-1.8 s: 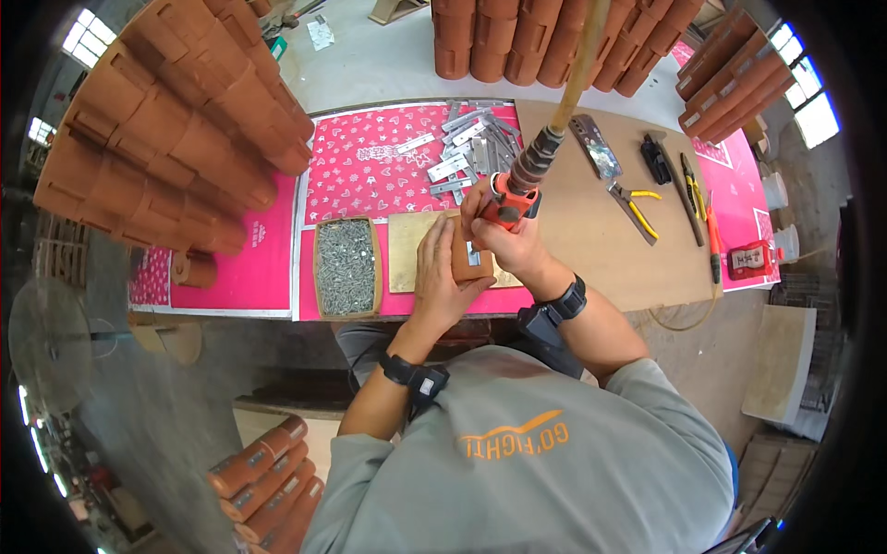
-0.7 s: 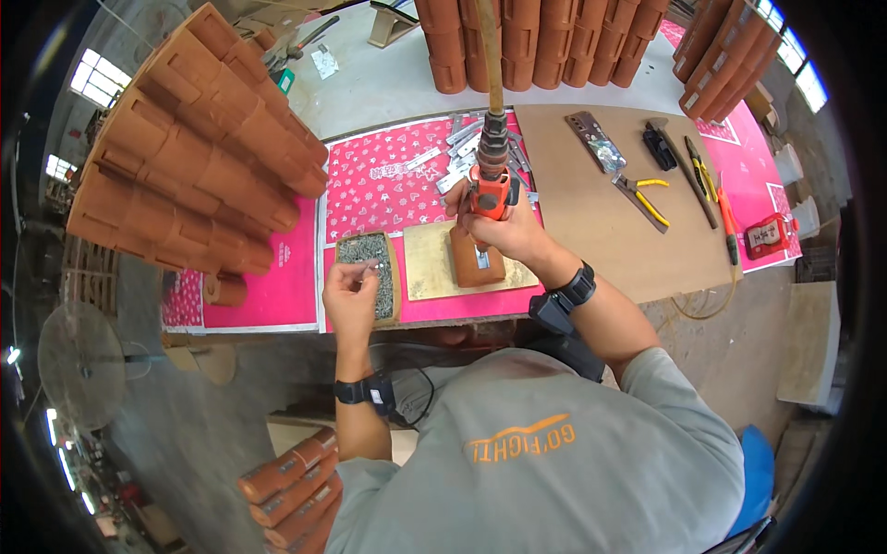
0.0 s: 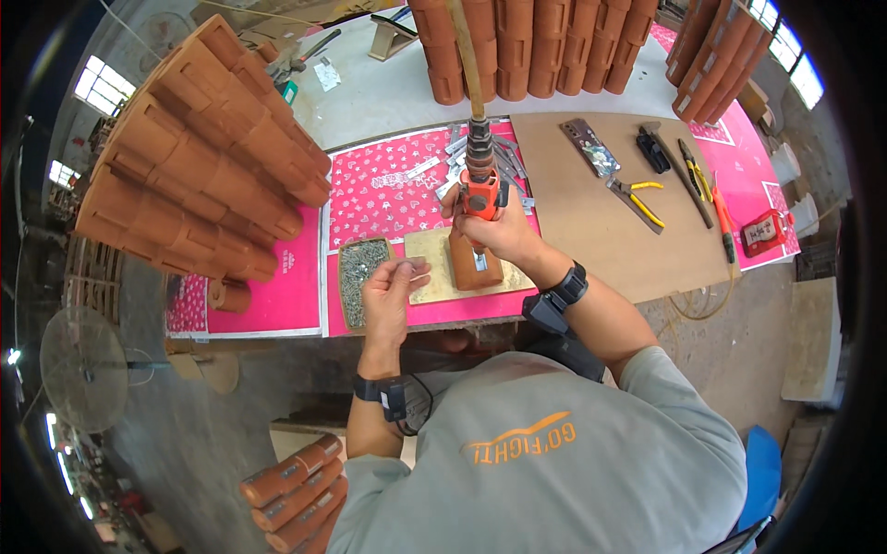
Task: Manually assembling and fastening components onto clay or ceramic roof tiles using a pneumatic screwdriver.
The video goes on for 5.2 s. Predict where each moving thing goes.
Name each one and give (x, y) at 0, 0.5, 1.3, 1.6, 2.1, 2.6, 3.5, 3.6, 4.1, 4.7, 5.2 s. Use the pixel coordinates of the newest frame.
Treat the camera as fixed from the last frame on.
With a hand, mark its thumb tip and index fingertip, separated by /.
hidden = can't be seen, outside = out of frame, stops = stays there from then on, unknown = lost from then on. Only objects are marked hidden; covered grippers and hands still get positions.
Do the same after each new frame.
orange pneumatic screwdriver: (481, 194) (495, 187) (505, 194) (508, 195) (513, 190) (509, 175) (509, 178) (510, 178) (503, 186) (511, 172) (556, 207)
small screw: (421, 266) (464, 269) (471, 269) (473, 270) (479, 250) (477, 234) (474, 231) (475, 231) hidden hidden hidden
left hand: (405, 264)/(413, 260) (459, 274)/(461, 265) (468, 275)/(469, 270) (470, 276)/(470, 272) (480, 257)/(474, 251) (475, 245)/(471, 236) (475, 242)/(473, 235) (475, 243)/(471, 233) (509, 281)/(453, 222) (396, 290)/(369, 255) (266, 364)/(252, 350)
right hand: (459, 224)/(447, 196) (466, 212)/(451, 182) (478, 218)/(464, 191) (481, 219)/(469, 192) (484, 207)/(475, 185) (481, 191)/(472, 169) (481, 197)/(468, 176) (481, 198)/(469, 176) (474, 207)/(469, 192) (484, 198)/(477, 178) (537, 223)/(536, 206)

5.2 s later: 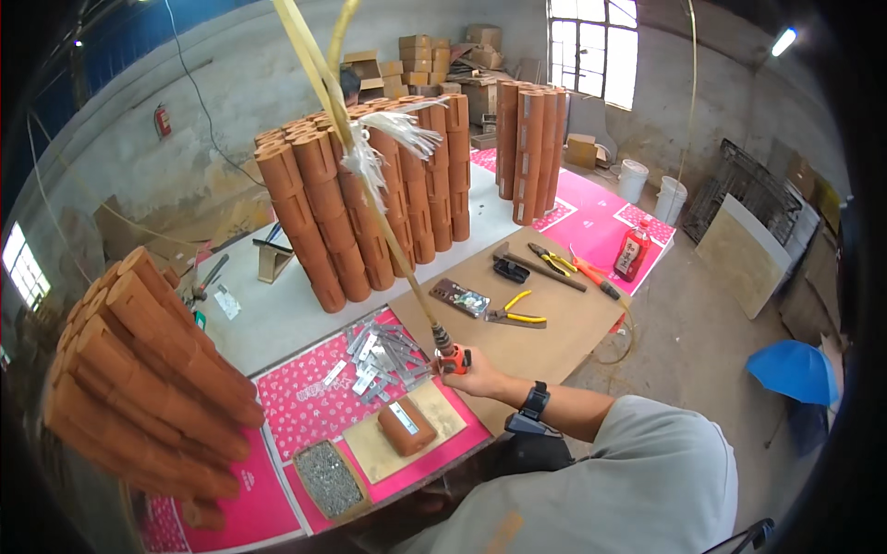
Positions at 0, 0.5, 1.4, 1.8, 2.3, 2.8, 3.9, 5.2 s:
orange pneumatic screwdriver: (452, 359) (462, 356) (465, 362) (462, 365) (446, 376) (445, 374) (452, 324) (440, 341)
terracotta cylinder with metal strip: (406, 425) (406, 425) (406, 425) (406, 425) (394, 433) (385, 428) outside hidden
left hand: (278, 540)/(263, 530) outside/(255, 552) (263, 553)/(264, 547) (409, 429)/(371, 392) (405, 457)/(378, 407) (400, 453)/(360, 414) unknown
right hand: (443, 378)/(436, 366) (452, 378)/(449, 368) (452, 375)/(452, 364) (448, 378)/(449, 362) (444, 392)/(443, 376) (442, 390)/(433, 373) (443, 342)/(433, 334) (428, 332)/(419, 320)

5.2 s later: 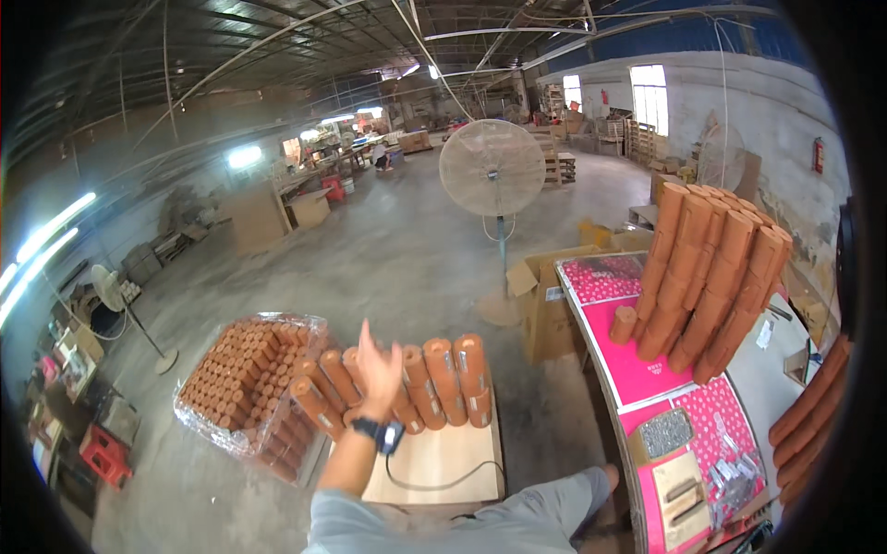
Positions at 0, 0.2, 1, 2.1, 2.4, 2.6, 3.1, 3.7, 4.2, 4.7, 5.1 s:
orange pneumatic screwdriver: (732, 529) (730, 527) (712, 533) outside hidden outside (723, 542) (708, 545) (710, 544) stops
terracotta cylinder: (622, 324) (622, 324) (622, 324) (613, 321) (616, 322) (614, 327) (578, 315) (645, 354) (686, 501) (695, 499) (696, 495)
left hand: (393, 345)/(366, 320) (410, 243)/(377, 214) (687, 425)/(691, 412) (621, 336)/(606, 307) (619, 337)/(613, 307) (616, 336)/(615, 310) (585, 311)/(562, 283) (642, 362)/(640, 320) (692, 509)/(700, 475) (669, 522)/(709, 476) (664, 510)/(715, 473)
right hand: (742, 517)/(751, 508) (730, 517)/(743, 506) (704, 528)/(718, 518) outside outside outside/(718, 552) (720, 533)/(727, 533) (696, 543)/(708, 538) (704, 536)/(713, 532) stops

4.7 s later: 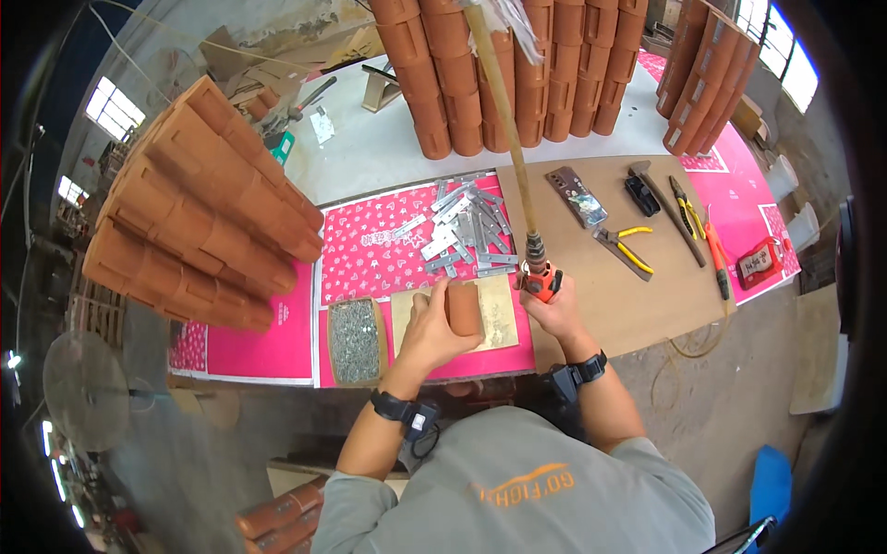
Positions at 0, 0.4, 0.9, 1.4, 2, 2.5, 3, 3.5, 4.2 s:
orange pneumatic screwdriver: (541, 280) (550, 279) (545, 280) (543, 278) (542, 277) (545, 279) (549, 278) (565, 275) (565, 271)
flat metal bracket: hidden hidden hidden hidden (423, 232) (448, 264) (456, 268) (466, 275) (470, 298)
left hand: (480, 340)/(442, 274) (461, 344)/(441, 271) (461, 345)/(454, 277) (434, 246)/(426, 226) (424, 244)/(417, 230) (450, 270)/(439, 243) (458, 274)/(453, 247) (470, 282)/(462, 253) (477, 316)/(466, 281)
right hand: (524, 294)/(521, 276) (530, 294)/(527, 279) (526, 295)/(525, 276) (529, 291)/(527, 277) (524, 292)/(524, 275) (528, 293)/(526, 276) (531, 290)/(530, 277) (539, 290)/(548, 265) (545, 287)/(550, 262)

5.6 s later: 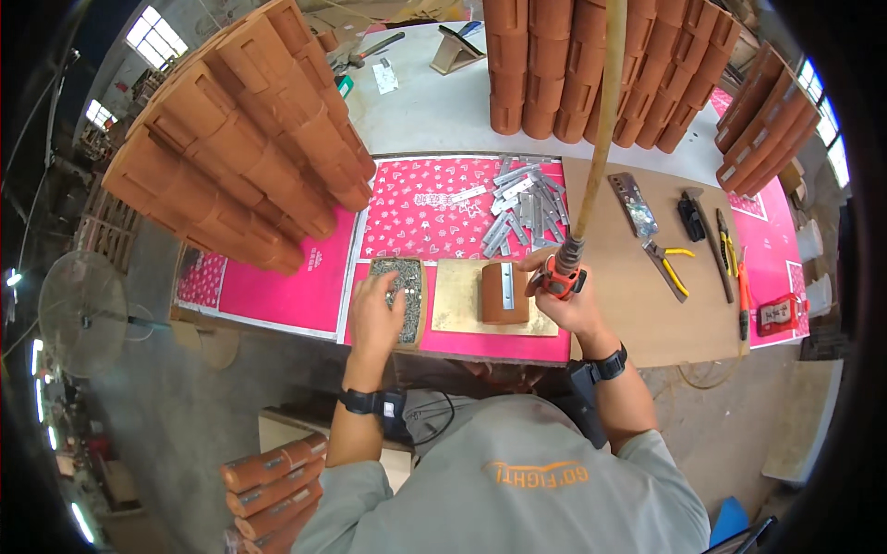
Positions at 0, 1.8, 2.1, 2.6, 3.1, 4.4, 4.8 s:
orange pneumatic screwdriver: (560, 278) hidden hidden hidden (577, 264) (575, 279) (572, 283)
small screw: hidden hidden hidden (402, 267) (421, 277) (511, 331) (517, 327)
left hand: (407, 296)/(398, 275) (426, 292)/(415, 286) (416, 288)/(419, 287) (414, 282)/(409, 274) (422, 283)/(425, 273) (510, 338)/(508, 331) (516, 331)/(512, 324)

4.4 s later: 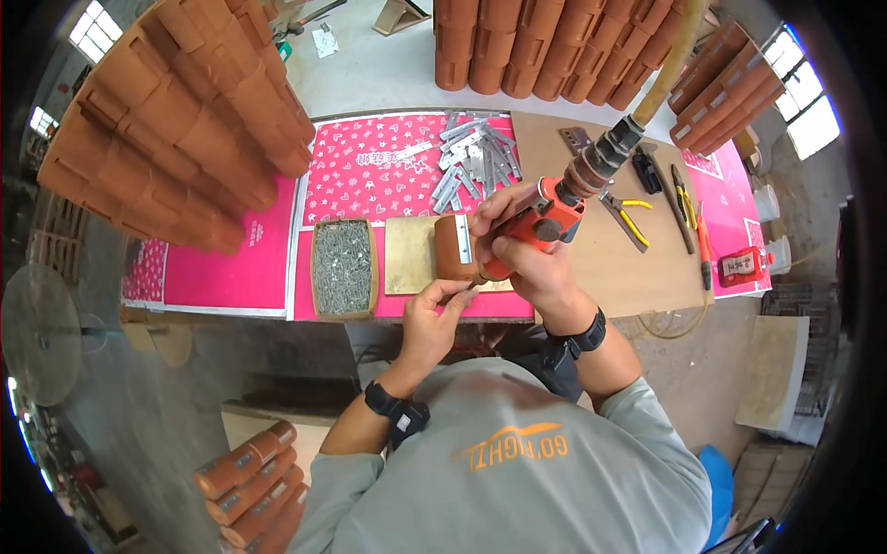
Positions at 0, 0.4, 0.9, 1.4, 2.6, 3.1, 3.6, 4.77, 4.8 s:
orange pneumatic screwdriver: (541, 222) (537, 227) (510, 191) (511, 197) (504, 205) (496, 196) (498, 196) (518, 188) (517, 188)
small screw: (470, 288) (475, 283) (466, 248) (467, 248) (461, 251) hidden hidden hidden hidden
small screw: hidden hidden hidden hidden hidden hidden (342, 252) (457, 263) (457, 263)
left hand: (470, 295)/(466, 288) (476, 287)/(470, 280) (467, 254)/(462, 248) (470, 256)/(465, 248) (479, 277)/(442, 226) (362, 260)/(355, 253) (346, 257)/(341, 255) (449, 265)/(453, 262) (449, 265)/(453, 262)
right hand: (500, 246)/(493, 220) (499, 249)/(496, 226) (475, 207)/(466, 186) (476, 212)/(466, 192) (470, 225)/(468, 206) (463, 217)/(458, 196) (465, 212)/(460, 191) (485, 210)/(474, 180) (484, 211)/(473, 182)

